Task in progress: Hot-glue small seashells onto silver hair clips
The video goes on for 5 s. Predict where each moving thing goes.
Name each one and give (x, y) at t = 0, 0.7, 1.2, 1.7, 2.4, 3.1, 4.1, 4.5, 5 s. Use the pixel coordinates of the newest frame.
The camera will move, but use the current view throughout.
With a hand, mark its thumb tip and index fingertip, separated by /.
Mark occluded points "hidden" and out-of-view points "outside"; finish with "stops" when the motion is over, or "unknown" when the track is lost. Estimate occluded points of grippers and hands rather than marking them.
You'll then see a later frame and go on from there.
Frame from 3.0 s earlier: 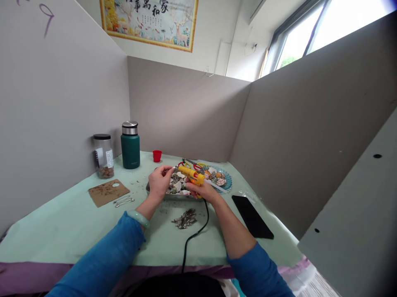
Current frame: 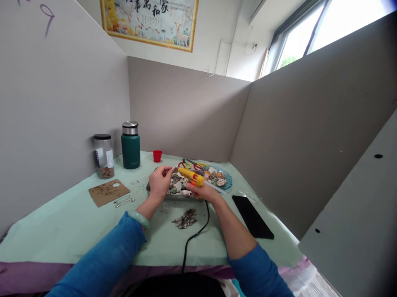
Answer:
right hand: (185, 185)/(189, 189) (185, 184)/(187, 189) (185, 184)/(188, 189) (185, 185)/(187, 188) (185, 184)/(186, 187) (185, 185)/(185, 182) stops

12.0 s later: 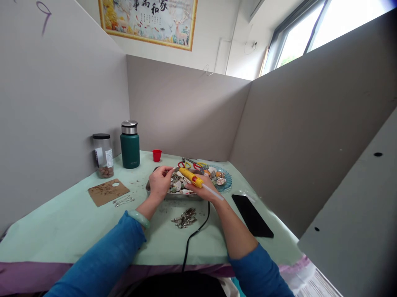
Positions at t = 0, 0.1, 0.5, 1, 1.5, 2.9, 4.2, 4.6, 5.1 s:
yellow hot glue gun: hidden (192, 177) (193, 177) (192, 178) (191, 180) (185, 182) stops
silver hair clip: (175, 168) (175, 168) (175, 168) (175, 168) (175, 168) (181, 169) (182, 171) stops
left hand: (172, 170)/(173, 170) (172, 170)/(173, 170) (172, 169)/(173, 170) (172, 170)/(173, 170) (172, 169)/(173, 169) (178, 171)/(178, 171) (179, 172)/(180, 173) stops

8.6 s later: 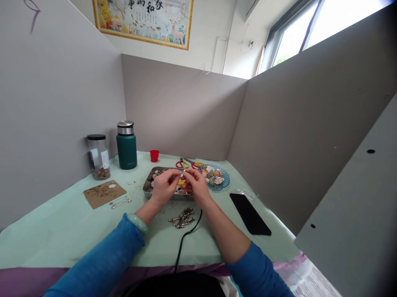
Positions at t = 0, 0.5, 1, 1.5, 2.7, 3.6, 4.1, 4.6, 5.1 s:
right hand: (185, 173)/(185, 171) (185, 174)/(186, 173) (185, 174)/(185, 173) (185, 174)/(186, 173) (184, 174)/(184, 174) (185, 173)/(185, 177) (185, 173)/(185, 176) (185, 173)/(185, 175) (179, 180)/(178, 181)

